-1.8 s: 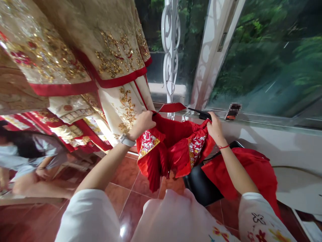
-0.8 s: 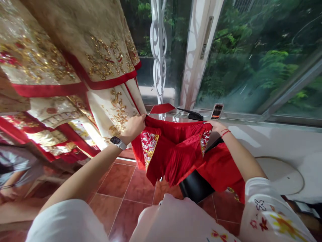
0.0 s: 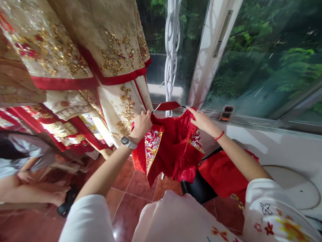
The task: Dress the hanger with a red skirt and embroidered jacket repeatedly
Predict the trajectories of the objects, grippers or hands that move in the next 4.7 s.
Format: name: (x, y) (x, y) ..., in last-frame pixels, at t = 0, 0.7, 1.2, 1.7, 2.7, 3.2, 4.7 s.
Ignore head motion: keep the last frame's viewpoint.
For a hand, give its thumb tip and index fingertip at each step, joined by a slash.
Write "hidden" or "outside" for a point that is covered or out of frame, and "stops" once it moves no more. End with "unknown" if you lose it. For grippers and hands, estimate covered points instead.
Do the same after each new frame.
left hand: (147, 120)/(148, 115) (154, 131)/(154, 121) (158, 134)/(161, 129) (159, 145)/(163, 143) (167, 163)/(168, 160) (166, 164)/(167, 164) (166, 160)/(169, 165)

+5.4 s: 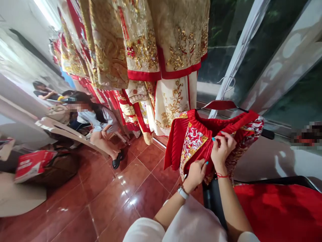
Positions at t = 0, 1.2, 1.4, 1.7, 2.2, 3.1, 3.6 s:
red embroidered skirt: (209, 145) (204, 139) (205, 141) (205, 140) (206, 137) (204, 139) (203, 141)
right hand: (214, 139)/(213, 140) (255, 116)/(250, 121) (259, 115)/(258, 124) (244, 118)/(245, 112) (247, 127)/(246, 121) (202, 159)/(203, 161) (210, 161)/(207, 156)

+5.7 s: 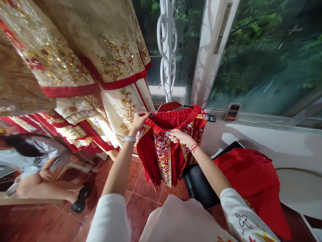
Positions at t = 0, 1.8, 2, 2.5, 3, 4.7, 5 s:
left hand: (151, 113)/(149, 117) (161, 154)/(164, 160) (158, 153)/(161, 155) (170, 132)/(176, 129) (170, 130)/(174, 129) (152, 153)/(156, 152) (107, 143)/(99, 146)
right hand: (164, 134)/(169, 136) (166, 134)/(169, 137) (164, 140)/(169, 142) (167, 136)/(174, 140) (170, 134)/(169, 137) (175, 138)/(171, 137) (180, 129)/(183, 126)

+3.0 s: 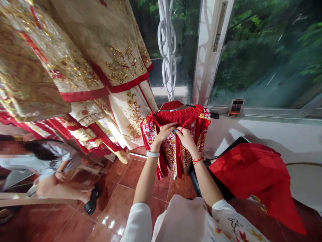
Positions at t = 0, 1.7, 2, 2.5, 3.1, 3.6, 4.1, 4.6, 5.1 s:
left hand: (174, 127)/(178, 125) (159, 146)/(162, 146) (118, 139)/(111, 142) (119, 142)/(115, 144) (140, 148)/(139, 153) (141, 143)/(138, 146) (131, 136)/(127, 134) (171, 124)/(167, 123) (166, 122)/(164, 128)
right hand: (175, 130)/(173, 134) (179, 135)/(175, 134) (183, 125)/(186, 122) (185, 122)/(181, 120) (185, 121)/(180, 116) (187, 119)/(183, 119) (186, 117)/(183, 119) (185, 119)/(182, 120) (189, 112)/(185, 111)

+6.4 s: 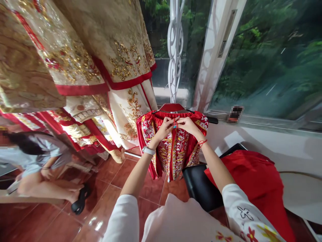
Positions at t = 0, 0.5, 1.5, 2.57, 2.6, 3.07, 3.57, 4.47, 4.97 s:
red embroidered skirt: (172, 143) (171, 143) (171, 144) (171, 142) (171, 142) (171, 141) (170, 144) (172, 137) (177, 134)
red jacket: (252, 182) (252, 182) (252, 182) (252, 182) (252, 182) (252, 182) (252, 182) (248, 175) (260, 185)
left hand: (175, 126)/(180, 120) (175, 124)/(176, 123) (167, 124)/(168, 127) (149, 126)/(147, 115) (148, 125)/(145, 114) (142, 123)/(144, 121) (142, 123)/(142, 120) (145, 131)/(140, 125) (149, 132)/(143, 127)
right hand: (172, 125)/(173, 127) (175, 124)/(172, 126) (184, 118)/(182, 124) (199, 120)/(202, 111) (199, 120)/(202, 111) (202, 114)/(200, 112) (201, 119)/(200, 112) (225, 146)/(225, 143) unknown

